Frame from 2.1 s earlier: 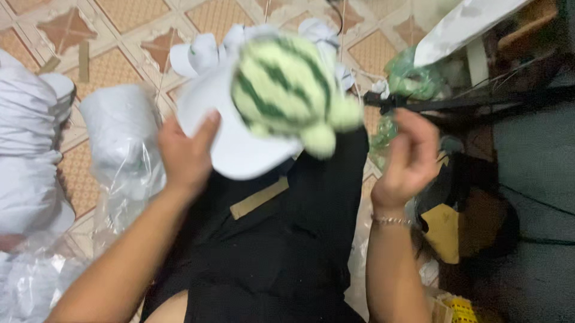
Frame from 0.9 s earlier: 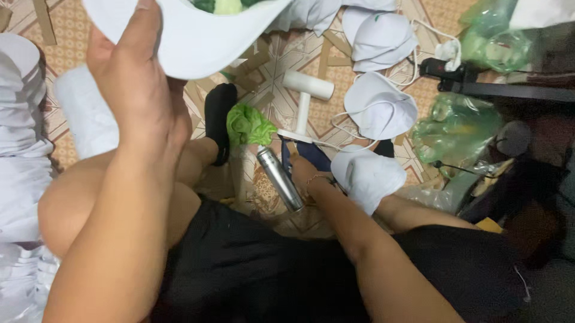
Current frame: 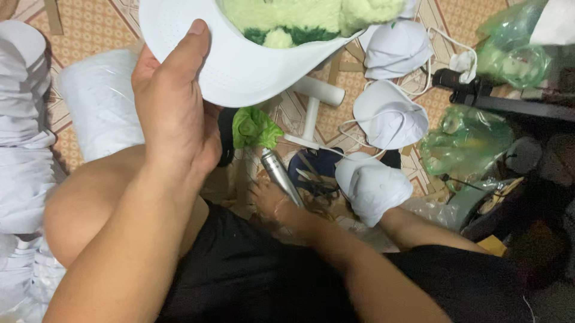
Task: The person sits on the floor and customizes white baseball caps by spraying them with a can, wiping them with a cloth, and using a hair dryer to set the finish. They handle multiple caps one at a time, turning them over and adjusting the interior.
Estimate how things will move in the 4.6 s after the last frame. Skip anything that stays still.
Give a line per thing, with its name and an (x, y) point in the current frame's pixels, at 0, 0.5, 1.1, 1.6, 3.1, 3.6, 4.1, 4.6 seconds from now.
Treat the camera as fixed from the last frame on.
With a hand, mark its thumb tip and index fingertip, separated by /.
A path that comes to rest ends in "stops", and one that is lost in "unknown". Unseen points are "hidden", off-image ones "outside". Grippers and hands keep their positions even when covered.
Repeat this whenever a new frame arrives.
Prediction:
white cap with green sprout logo: (247, 49) (227, 40) (250, 53) outside outside outside outside outside
green striped plush turtle: (296, 20) outside (302, 19) outside outside outside outside outside
brown patterned cloth: (262, 199) (256, 176) (315, 188) outside outside outside outside outside
bright green cloth: (257, 128) (250, 131) (294, 144) outside hidden hidden outside outside
left hand: (196, 27)/(198, 7) (172, 30)/(171, 9) (198, 56)/(204, 42) outside/(276, 311) outside outside outside outside
right hand: (260, 206)/(247, 187) (253, 154)/(253, 149) (327, 178)/(328, 165) outside outside outside outside outside

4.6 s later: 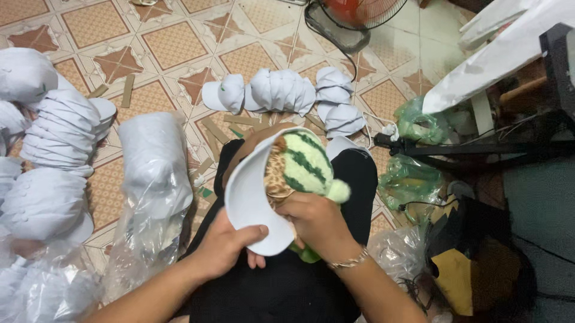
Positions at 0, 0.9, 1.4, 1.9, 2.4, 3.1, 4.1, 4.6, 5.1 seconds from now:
white cap with green sprout logo: (268, 190) (248, 186) (226, 167) (266, 221) (279, 215) (279, 213) (295, 208) (314, 203) (284, 203)
green striped plush turtle: (307, 164) (293, 166) (274, 147) hidden hidden hidden hidden hidden hidden
brown patterned cloth: (277, 179) (257, 175) (251, 179) (293, 281) hidden hidden hidden hidden hidden
bright green cloth: (308, 254) (308, 254) (323, 229) (304, 217) (316, 204) (317, 207) (329, 205) hidden hidden
left hand: (263, 230)/(269, 228) (234, 219)/(236, 205) (215, 191)/(221, 188) (271, 219)/(278, 193) (259, 248)/(286, 191) (269, 237)/(283, 196) (295, 269)/(303, 206) (300, 253)/(325, 211) (281, 250)/(294, 200)
right hand: (285, 214)/(278, 207) (271, 217)/(263, 215) (330, 222)/(335, 218) (280, 224)/(289, 216) (272, 231)/(274, 225) (276, 240)/(275, 228) (285, 245)/(284, 233) (300, 229)/(312, 211) (264, 223)/(276, 209)

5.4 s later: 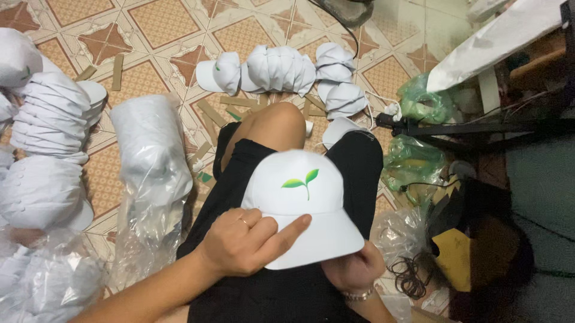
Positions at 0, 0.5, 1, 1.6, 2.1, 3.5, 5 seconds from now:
white cap with green sprout logo: (301, 206) (314, 104) (282, 21) outside outside (331, 42) (332, 47)
bright green cloth: hidden hidden hidden hidden (312, 27) (355, 83) (356, 85)
white handheld steamer: (308, 128) (308, 128) (308, 128) (288, 133) (350, 95) (411, 96) (400, 107)
left hand: (282, 231)/(306, 210) (285, 187)/(271, 128) (259, 31)/(271, 11) (215, 7)/outside (237, 10)/outside (284, 41)/(308, 28) (284, 50)/(312, 38)
right hand: (350, 233)/(324, 201) (360, 144)/(337, 127) (320, 89)/(305, 98) (275, 135)/(278, 133) (334, 100)/(338, 103) (393, 103)/(401, 97) (385, 116)/(390, 110)

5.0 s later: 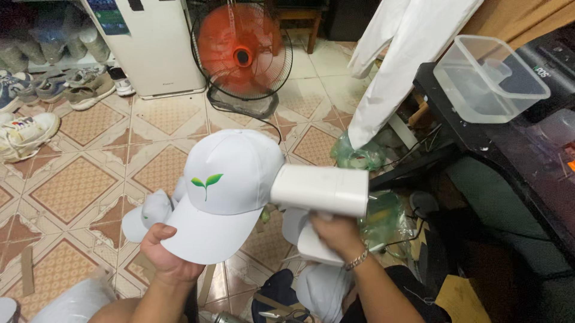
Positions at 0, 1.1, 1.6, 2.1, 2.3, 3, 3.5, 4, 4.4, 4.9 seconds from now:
white cap with green sprout logo: (223, 193) (235, 195) (228, 194) (223, 188) (218, 187) (225, 194) (233, 198) (240, 202) (234, 202) (253, 203)
green striped plush turtle: hidden hidden hidden hidden hidden hidden hidden (208, 161) (203, 162) (228, 161)
brown patterned cloth: hidden (184, 188) (177, 192) (173, 193) (165, 188) (176, 178) (191, 168) (210, 177) (206, 178) (230, 182)
bright green cloth: (265, 215) hidden hidden hidden hidden hidden hidden (213, 203) (208, 206) (217, 206)
white handheld steamer: (320, 205) (317, 200) (300, 214) (301, 208) (289, 221) (313, 208) (329, 191) (307, 209) (298, 212) (322, 190)
left hand: (169, 231)/(201, 192) (212, 232)/(225, 203) (209, 229)/(220, 194) (209, 234)/(218, 199) (208, 232)/(217, 202) (193, 231)/(210, 194) (208, 234)/(223, 215) (227, 245)/(237, 229) (227, 246)/(234, 223) (227, 260)/(243, 216)
right hand: (312, 215)/(315, 204) (306, 217)/(309, 214) (294, 223)/(299, 219) (285, 223)/(287, 214) (281, 232)/(280, 225) (307, 216)/(310, 196) (317, 208)/(323, 195) (305, 221)/(310, 208) (297, 219)/(301, 197) (311, 215)/(317, 207)

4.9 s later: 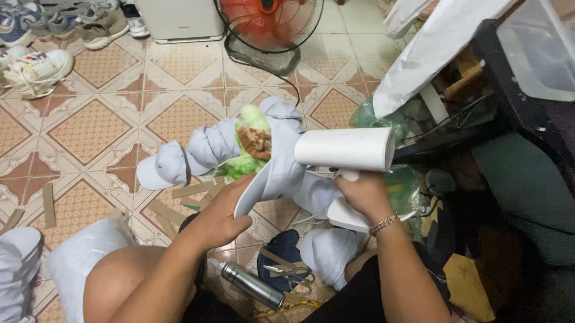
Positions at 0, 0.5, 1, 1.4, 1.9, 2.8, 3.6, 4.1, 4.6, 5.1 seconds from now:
white cap with green sprout logo: (277, 166) (273, 175) (279, 180) (281, 182) (278, 200) (262, 202) (261, 178) (259, 173) (258, 172) (250, 172)
green striped plush turtle: (254, 118) (262, 127) (270, 125) (274, 126) (282, 142) (277, 144) hidden hidden hidden hidden
brown patterned cloth: (255, 142) (265, 149) (267, 147) (272, 148) (273, 156) (250, 149) (236, 140) (226, 138) (224, 137) (213, 148)
bright green cloth: (240, 165) (242, 170) (245, 170) (246, 169) (255, 177) (242, 170) (233, 164) (225, 161) (224, 157) hidden
white handheld steamer: (346, 161) (328, 174) (340, 152) (342, 146) (337, 164) (368, 158) (333, 170) (336, 159) stops
left hand: (246, 221)/(266, 179) (248, 222)/(267, 185) (243, 225)/(265, 187) (239, 224)/(261, 188) (238, 225)/(259, 189) (195, 226)/(224, 204) (236, 211)/(250, 178) (235, 212)/(248, 181) (232, 208)/(242, 190) (213, 200)/(238, 162)
right hand: (331, 186)/(338, 178) (334, 189)/(335, 168) (337, 179)/(338, 162) (342, 171)/(339, 149) (344, 181)/(339, 154) (365, 179)/(362, 150) (336, 185)/(332, 162) (332, 182)/(335, 156) (336, 178)/(343, 159) (330, 183)/(338, 168)

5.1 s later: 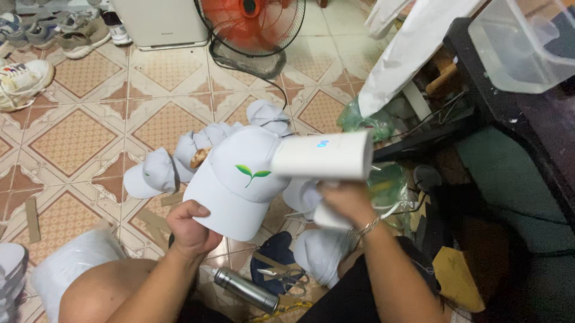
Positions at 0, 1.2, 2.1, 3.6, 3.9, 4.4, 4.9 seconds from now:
white cap with green sprout logo: (238, 179) (229, 153) (230, 161) (226, 154) (228, 156) (234, 158) (229, 166)
brown patterned cloth: (199, 157) hidden hidden hidden hidden (187, 148) (181, 157)
white handheld steamer: (325, 165) (318, 171) (331, 170) (307, 189) (315, 182) (324, 173) (306, 190)
left hand: (201, 209)/(226, 170) (179, 191)/(202, 151) (173, 199)/(189, 155) (172, 201)/(185, 153) (173, 199)/(188, 155) (186, 198)/(214, 162) (197, 202)/(216, 165)
right hand: (319, 186)/(327, 171) (303, 187)/(305, 189) (323, 177)/(329, 158) (298, 196)/(304, 176) (300, 190)/(306, 169) (309, 192)/(312, 188) (299, 194)/(303, 177)

